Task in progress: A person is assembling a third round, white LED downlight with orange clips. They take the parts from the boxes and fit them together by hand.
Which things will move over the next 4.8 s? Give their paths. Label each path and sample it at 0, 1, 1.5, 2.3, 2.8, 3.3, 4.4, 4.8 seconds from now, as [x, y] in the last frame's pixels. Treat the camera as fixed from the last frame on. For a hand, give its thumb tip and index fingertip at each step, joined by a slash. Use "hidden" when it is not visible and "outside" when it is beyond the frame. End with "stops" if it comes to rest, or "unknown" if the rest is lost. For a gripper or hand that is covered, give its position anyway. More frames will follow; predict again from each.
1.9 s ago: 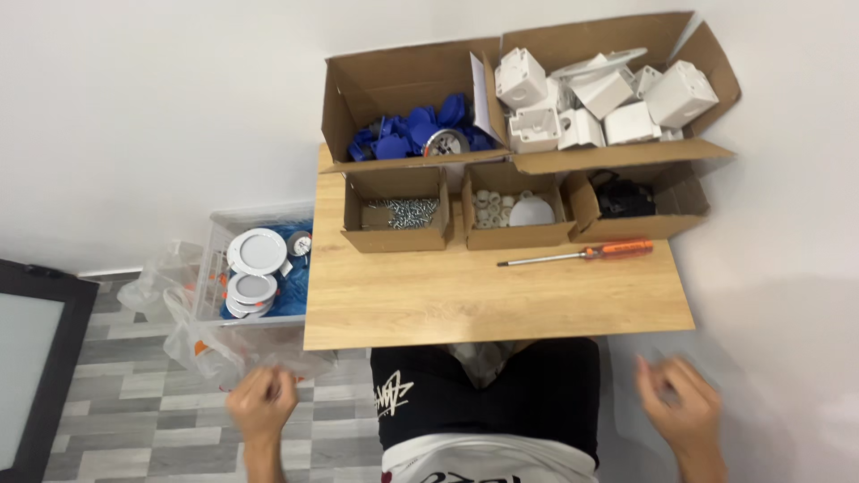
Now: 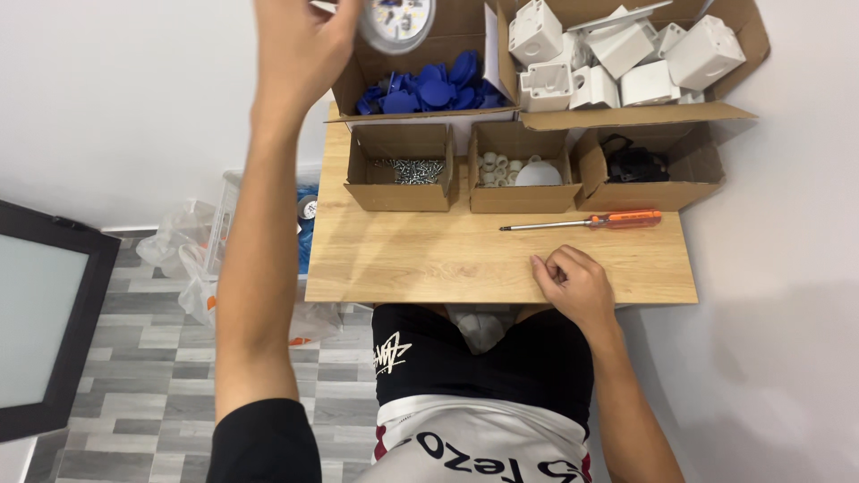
round grey LED housing with orange clips and wire: [396, 13] [410, 258] stops
white downlight trim ring: [619, 17] hidden hidden [530, 231] [512, 270] [508, 267] stops
white round diffuser disc: [538, 176] [538, 176] [538, 176] [538, 176] [538, 176] hidden [535, 179] [523, 250]
left hand: outside/[347, 3] [393, 241]/[398, 240] [391, 241]/[396, 240] [437, 287]/[431, 266] [512, 310]/[503, 292] [508, 310]/[498, 291] [509, 307]/[496, 286] [512, 289]/[492, 258]
right hand: [537, 258]/[558, 282] [626, 96]/[630, 98] unknown

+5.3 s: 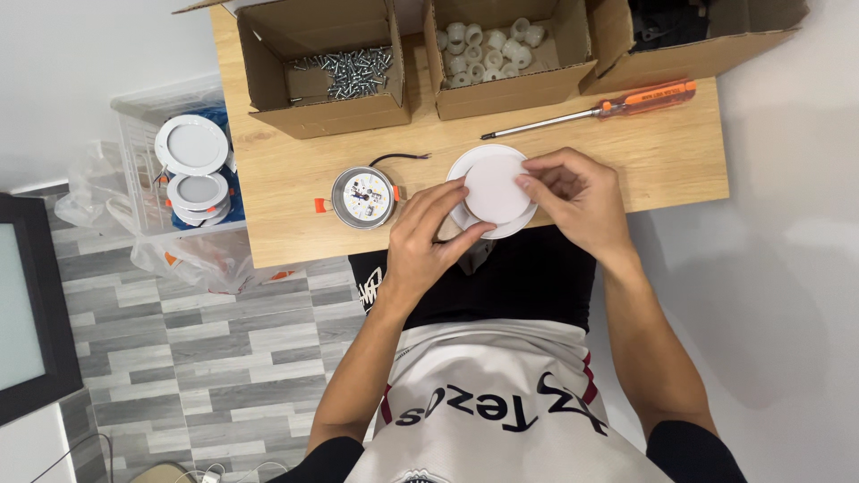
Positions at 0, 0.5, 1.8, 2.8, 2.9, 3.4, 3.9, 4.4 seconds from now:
round grey LED housing with orange clips and wire: [362, 197] [362, 197] [362, 197] [360, 199] [361, 197] [421, 239] [481, 233] [494, 190]
left hand: [491, 220]/[466, 189] [484, 217]/[469, 203] [485, 218]/[487, 202] [398, 229]/[322, 169] [397, 226]/[323, 166] [457, 278]/[380, 199] [475, 257]/[446, 205] [482, 200]/[467, 160]
right hand: [522, 181]/[526, 164] [517, 184]/[521, 169] [501, 195]/[501, 181] [507, 192]/[506, 175] [507, 193]/[507, 176] [457, 252]/[453, 244] [500, 248]/[524, 211] [513, 179]/[526, 162]

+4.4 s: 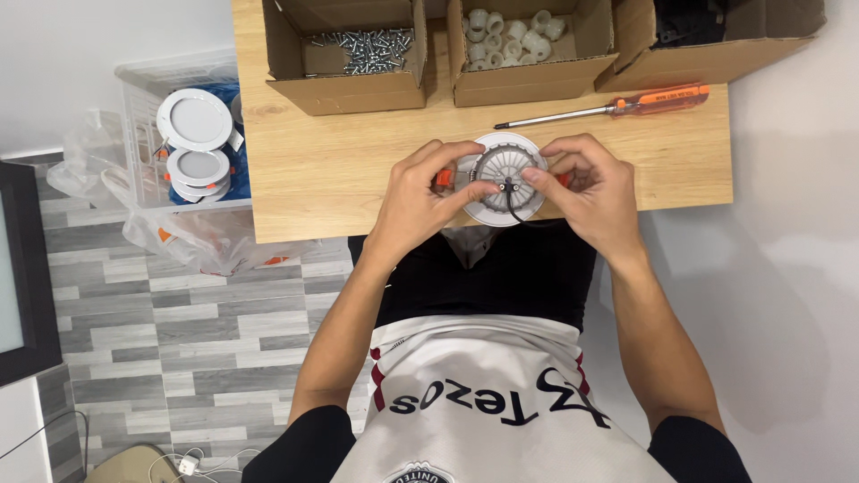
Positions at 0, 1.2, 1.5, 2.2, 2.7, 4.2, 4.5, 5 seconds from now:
round grey LED housing with orange clips and wire: [507, 180] [505, 177] [505, 177] [506, 177] [504, 177] [516, 209] [516, 215] [526, 238]
white downlight trim ring: [505, 178] [505, 178] [505, 178] [505, 178] [505, 178] [543, 211] [542, 217] [555, 238]
left hand: [497, 188]/[484, 147] [494, 184]/[485, 156] [494, 181]/[486, 154] [495, 181]/[487, 155] [493, 180]/[485, 156] [520, 252]/[539, 170] [523, 263]/[532, 177] [535, 287]/[547, 200]
right hand: [526, 171]/[540, 155] [519, 169]/[526, 159] [518, 168]/[525, 159] [519, 168]/[525, 158] [518, 168]/[525, 159] [518, 282]/[552, 145] [511, 290]/[548, 154] [518, 310]/[552, 167]

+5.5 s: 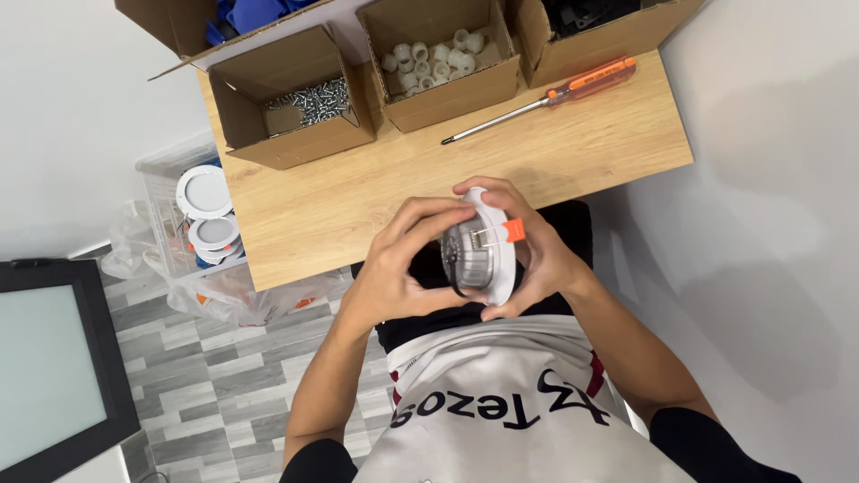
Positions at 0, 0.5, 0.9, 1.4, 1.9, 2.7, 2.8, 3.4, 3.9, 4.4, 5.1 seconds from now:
round grey LED housing with orange clips and wire: [470, 252] [471, 260] [479, 257] [476, 268] [468, 262] [451, 212] [429, 202] [395, 223] [431, 194] [444, 190] [446, 190]
white downlight trim ring: [493, 247] [493, 256] [501, 254] [498, 261] [493, 261] [483, 222] [475, 209] [452, 192] stops
white round diffuser disc: hidden hidden hidden hidden hidden [483, 227] [474, 209] [448, 193] hidden hidden hidden
left hand: [488, 298]/[473, 214] [490, 303]/[473, 225] [492, 297]/[477, 216] [488, 299]/[482, 234] [481, 295]/[461, 220] [466, 233]/[439, 166] [443, 225]/[418, 161] [422, 250]/[373, 186] [453, 235]/[430, 156] [455, 227]/[445, 154] [454, 231]/[452, 163]
right hand: [487, 321]/[484, 192] [490, 331]/[482, 198] [492, 330]/[488, 191] [497, 336]/[474, 199] [494, 326]/[488, 197] [526, 217]/[482, 157] [526, 196]/[484, 149] [483, 200]/[485, 152] [458, 193]/[455, 148] [466, 187]/[462, 154] [468, 192]/[464, 164]

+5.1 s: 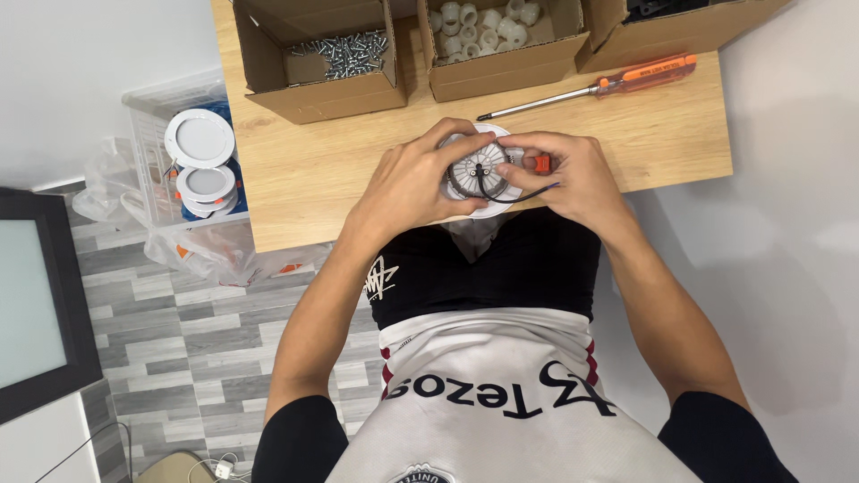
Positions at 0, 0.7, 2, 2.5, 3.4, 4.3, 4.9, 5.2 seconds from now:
round grey LED housing with orange clips and wire: [479, 169] [481, 170] [494, 175] [490, 173] [509, 224] [508, 265] [508, 254] [517, 267]
white downlight trim ring: [482, 170] [482, 170] [494, 174] [499, 174] [533, 222] [533, 262] [525, 253] [535, 262]
left hand: [482, 213]/[491, 140] [481, 210]/[491, 141] [473, 212]/[487, 145] [479, 213]/[493, 143] [516, 268]/[522, 186] [522, 316]/[520, 224] [526, 295]/[517, 219] [534, 304]/[533, 229]
right hand: [501, 173]/[501, 143] [499, 172]/[499, 141] [496, 173]/[500, 146] [502, 171]/[523, 140] [512, 299]/[537, 157] [512, 339]/[532, 198] [536, 300]/[511, 179] [556, 285]/[499, 170]

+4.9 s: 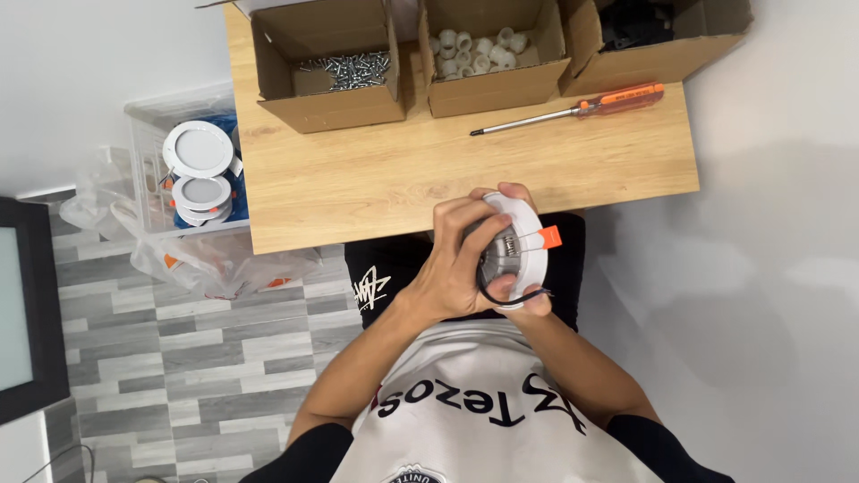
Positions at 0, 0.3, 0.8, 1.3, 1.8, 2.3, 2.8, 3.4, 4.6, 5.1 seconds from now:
round grey LED housing with orange clips and wire: [501, 252] [511, 263] [490, 229] [449, 216] [400, 209] [147, 189] [225, 168] [249, 148] hidden [232, 163]
white downlight trim ring: [517, 251] [527, 258] [511, 227] [465, 207] [399, 206] [144, 186] [223, 166] [248, 146] hidden [232, 161]
white round diffuser disc: hidden hidden hidden [468, 211] [397, 206] [146, 185] [223, 166] [248, 146] hidden [232, 161]
left hand: [517, 289]/[510, 218] [525, 297]/[524, 227] [494, 273]/[482, 209] [431, 252]/[430, 201] [337, 226]/[350, 201] [146, 217]/[142, 217] [213, 176]/[224, 179] [250, 156]/[248, 158] outside outside
right hand: [527, 295]/[503, 185] [546, 276]/[493, 176] [508, 255]/[510, 155] [416, 264]/[447, 145] [481, 228]/[493, 126] [487, 204]/[507, 158] [485, 198]/[502, 163] [492, 199]/[506, 169] [470, 188]/[482, 166] [481, 194]/[495, 173]

